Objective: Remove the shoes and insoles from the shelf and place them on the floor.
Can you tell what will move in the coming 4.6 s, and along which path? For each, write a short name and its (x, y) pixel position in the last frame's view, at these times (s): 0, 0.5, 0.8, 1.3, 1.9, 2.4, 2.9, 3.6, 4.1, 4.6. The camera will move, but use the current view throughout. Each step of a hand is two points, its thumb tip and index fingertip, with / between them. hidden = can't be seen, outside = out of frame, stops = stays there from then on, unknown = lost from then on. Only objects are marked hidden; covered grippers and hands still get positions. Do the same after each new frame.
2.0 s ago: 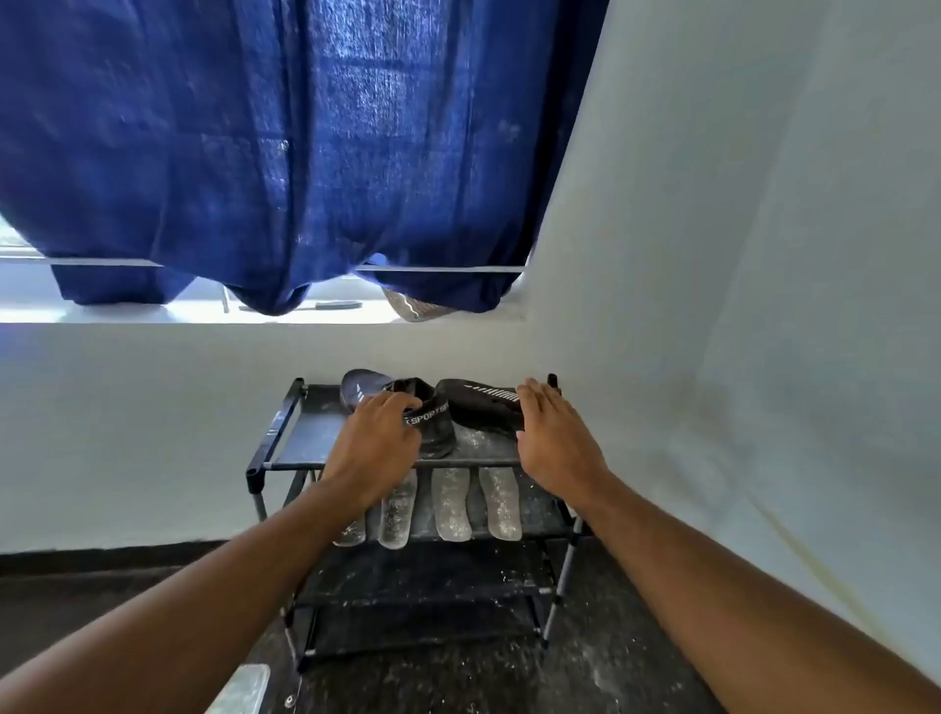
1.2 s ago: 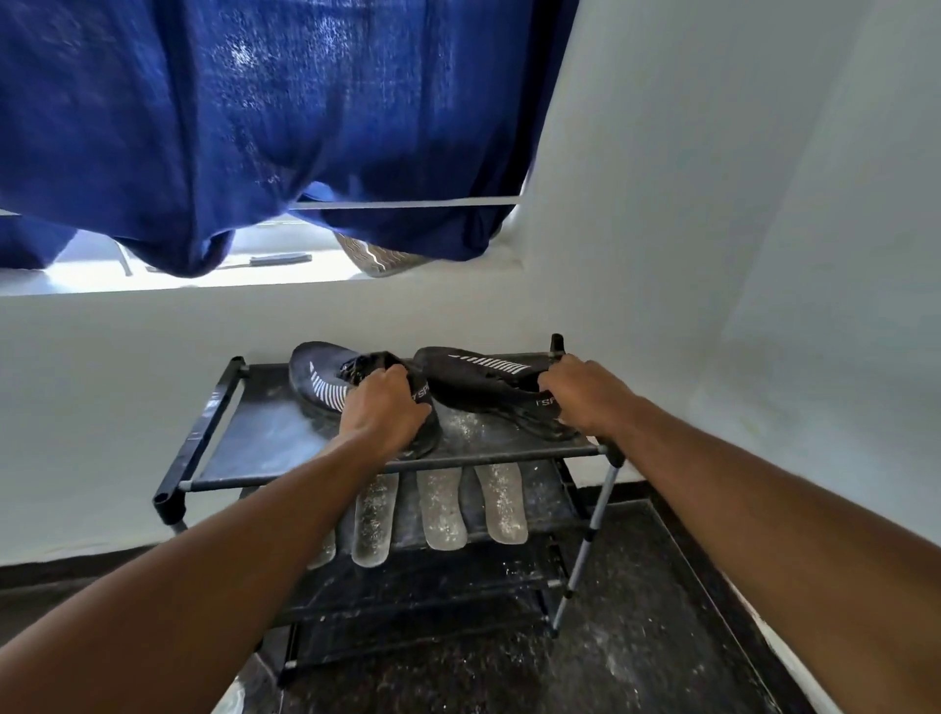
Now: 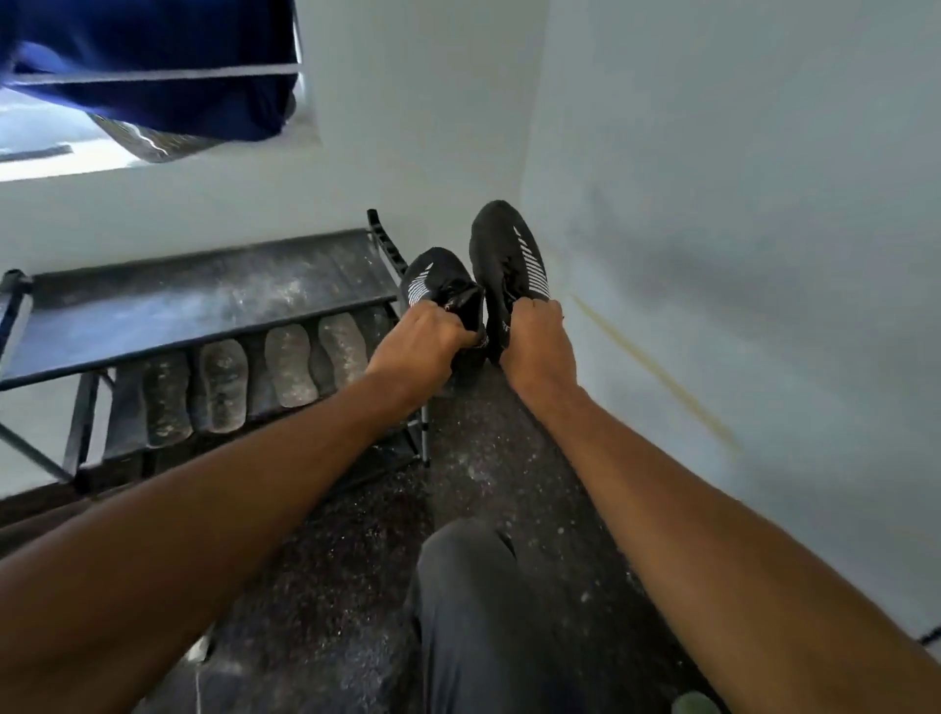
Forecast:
black sneaker with white stripes: (440, 294) (488, 416) (472, 457) (470, 482) (463, 502) stops
black sneaker with white stripes: (507, 269) (541, 411) (516, 453) (510, 481) (492, 525) stops
light grey insole: (291, 365) (291, 365) (291, 365) (291, 365) (291, 365) (291, 365) (291, 365) (299, 377) (304, 384) (306, 393)
light grey insole: (344, 347) (344, 347) (344, 347) (344, 347) (344, 347) (344, 347) (344, 347) (345, 366) (348, 375) (354, 380)
left hand: (431, 354)/(468, 339) (478, 472)/(489, 469) (468, 506)/(472, 504) (470, 534)/(476, 532) (391, 511)/(401, 519) (288, 458)/(293, 450) (282, 402)/(291, 410) (276, 397)/(287, 396) (294, 412)/(296, 412) (284, 411)/(285, 415)
right hand: (516, 343)/(517, 318) (530, 458)/(533, 446) (508, 494)/(510, 482) (502, 517)/(499, 516) (435, 478)/(434, 491) (366, 406)/(356, 415) (361, 382)/(361, 385) (372, 380)/(363, 385) (366, 394)/(367, 396) (368, 398)/(371, 395)

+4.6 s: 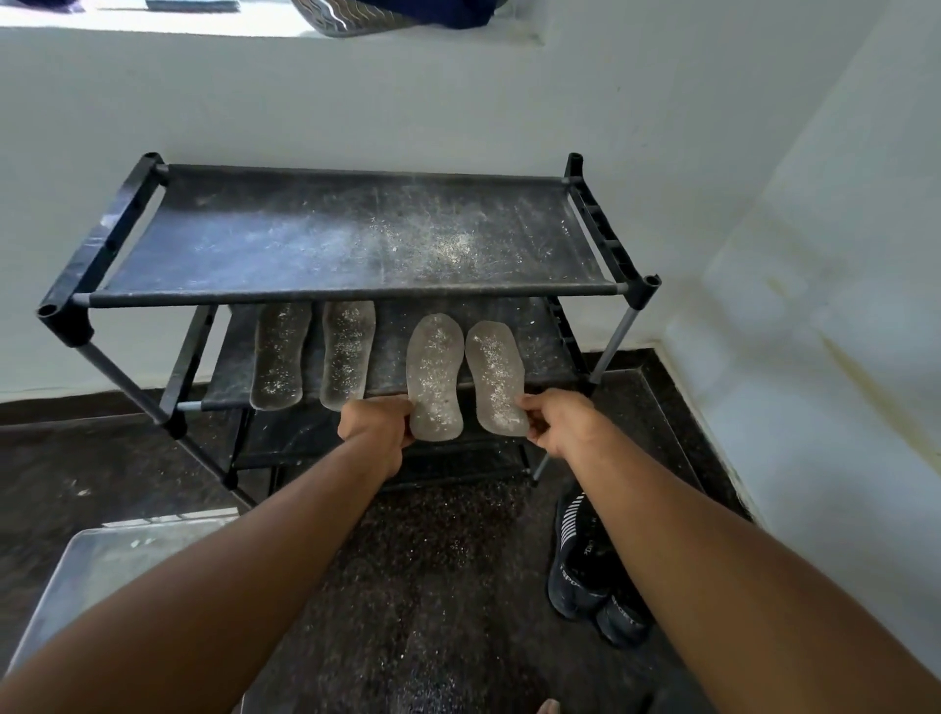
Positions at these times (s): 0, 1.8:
light grey insole: (434, 377) (433, 563)
light grey insole: (497, 378) (484, 558)
left hand: (409, 399)/(408, 403) (415, 592)/(414, 599)
right hand: (511, 409)/(516, 406) (498, 578)/(501, 579)

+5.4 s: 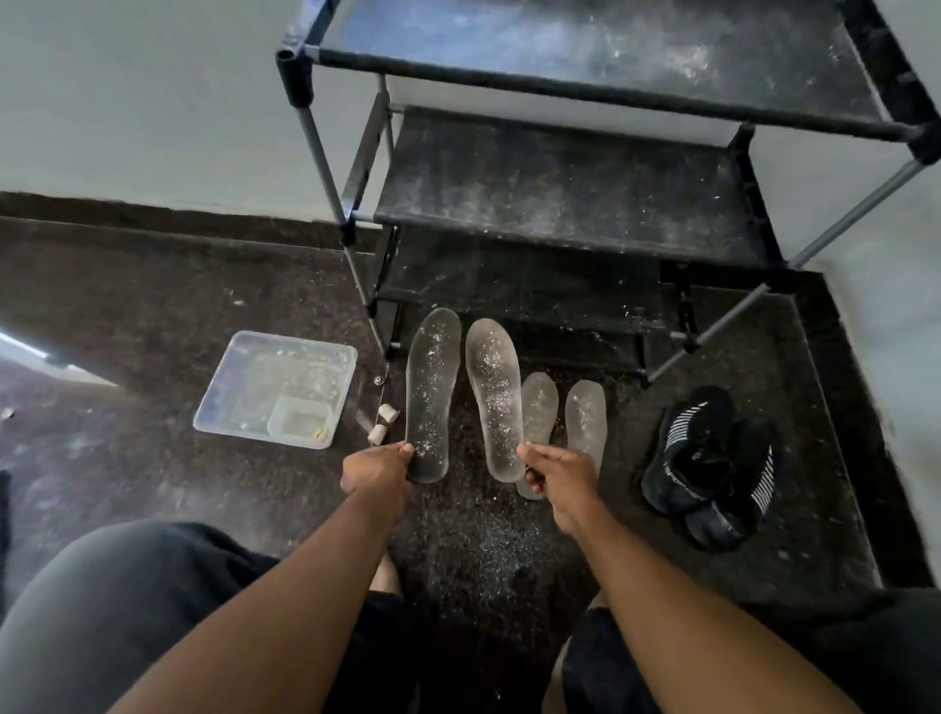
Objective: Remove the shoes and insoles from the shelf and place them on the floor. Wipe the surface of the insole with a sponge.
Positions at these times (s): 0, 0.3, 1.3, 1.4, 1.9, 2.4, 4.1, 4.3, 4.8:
dark grey insole: (431, 393) (430, 413) (435, 414) stops
grey-brown insole: (496, 397) (494, 416) (484, 407) stops
small beige sponge piece: (319, 434) (319, 434) (319, 434) (319, 434) (319, 434) hidden (478, 424) (471, 431) (452, 425)
left hand: (412, 449)/(409, 450) (416, 460)/(419, 457) (396, 442)/(394, 445) (395, 432)/(395, 435) (281, 408)/(287, 405) (278, 440)/(295, 433) (429, 421)/(423, 434) (431, 426)/(421, 442) (427, 414)/(422, 435)
right hand: (518, 454)/(519, 449) (515, 457)/(515, 455) (493, 461)/(490, 465) (481, 451)/(476, 455) (348, 409)/(344, 417) (301, 413)/(303, 415) (486, 426)/(480, 428) (483, 432)/(477, 436) (451, 421)/(447, 425)

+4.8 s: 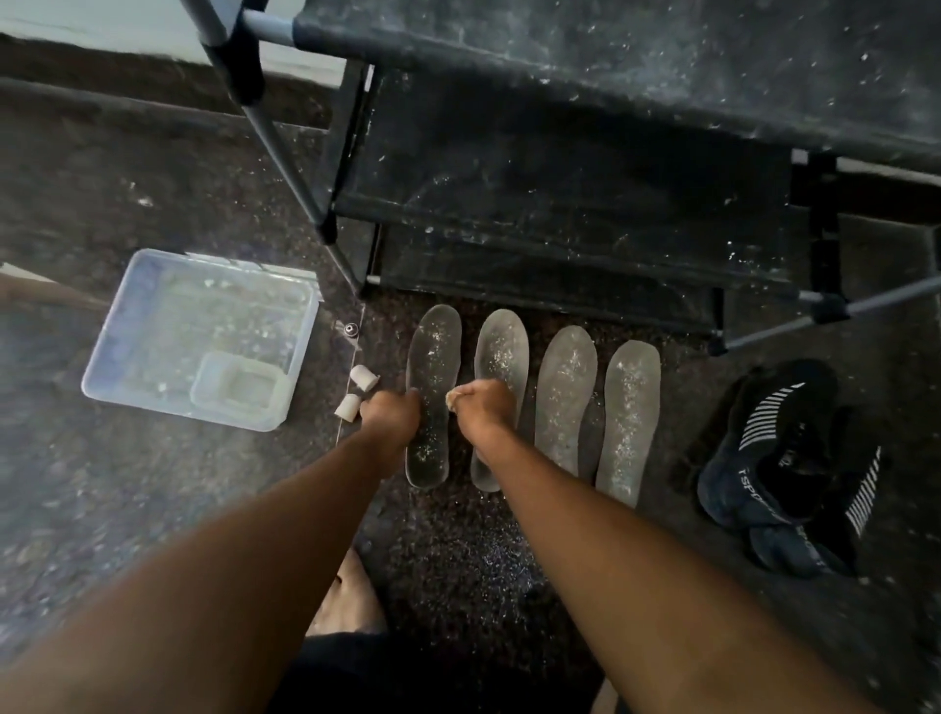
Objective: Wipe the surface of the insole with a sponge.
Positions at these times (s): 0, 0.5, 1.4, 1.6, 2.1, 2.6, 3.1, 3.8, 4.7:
dark grey insole: (432, 395) (439, 406) outside hidden hidden hidden hidden hidden hidden
left hand: (418, 386)/(410, 408) (396, 381)/(421, 406) unknown

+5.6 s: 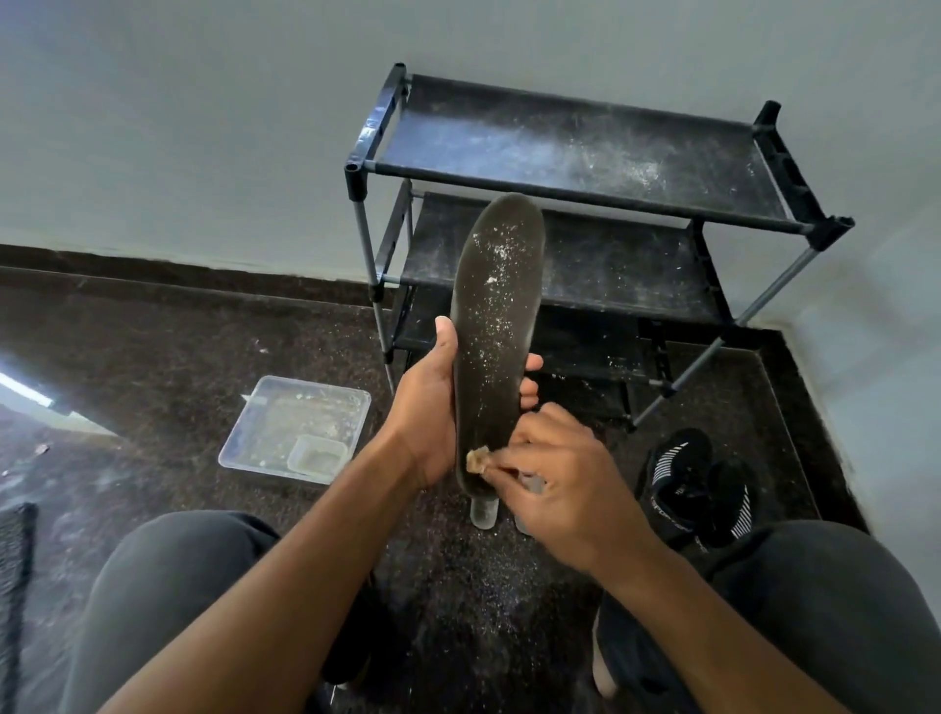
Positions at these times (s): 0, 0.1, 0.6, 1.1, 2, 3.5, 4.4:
dark grey insole: (493, 343) (489, 348) (492, 343) (497, 346) (500, 352) (494, 354) (503, 363)
small beige sponge piece: (476, 461) (479, 468) (488, 494) (518, 436) (483, 477) (487, 488) (486, 464)
left hand: (447, 318)/(542, 364) (442, 321)/(537, 363) (447, 317)/(539, 356) (450, 320)/(543, 359) (453, 324)/(535, 373) (450, 331)/(534, 366) (458, 336)/(529, 361)
right hand: (483, 455)/(488, 459) (492, 472)/(492, 461) (491, 494)/(495, 490) (532, 447)/(529, 432) (494, 481)/(494, 471) (494, 484)/(490, 484) (494, 463)/(493, 461)

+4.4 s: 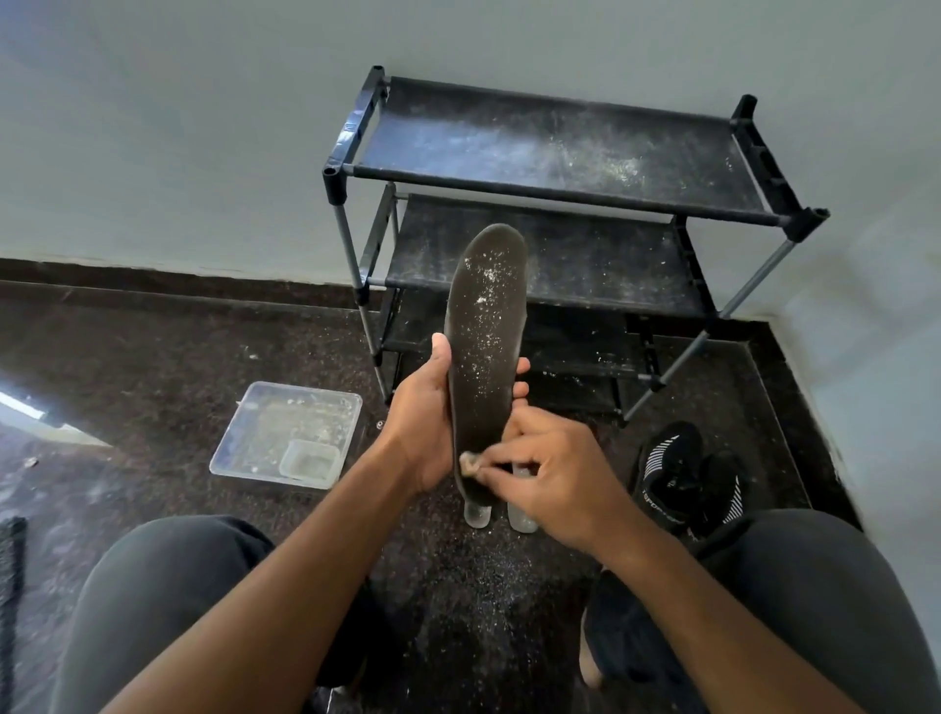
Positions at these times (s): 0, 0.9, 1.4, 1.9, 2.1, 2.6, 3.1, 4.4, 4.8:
dark grey insole: (485, 362) (502, 384) (506, 387) (501, 383) (496, 380) (499, 378) (496, 375) (479, 369) (480, 367)
small beige sponge piece: (469, 464) (518, 389) (481, 431) (486, 423) (468, 484) (490, 410) (492, 407) (485, 473) (495, 432)
left hand: (439, 337)/(511, 359) (464, 356)/(521, 365) (471, 361)/(527, 374) (464, 355)/(518, 366) (464, 353)/(519, 361) (462, 352)/(517, 361) (458, 351)/(516, 359) (438, 336)/(517, 360) (436, 337)/(514, 357)
right hand: (477, 462)/(476, 461) (521, 398)/(526, 388) (488, 433)/(491, 429) (499, 429)/(501, 427) (471, 473)/(478, 475) (497, 422)/(502, 423) (509, 414)/(504, 404) (494, 477)/(483, 473) (505, 437)/(498, 430)

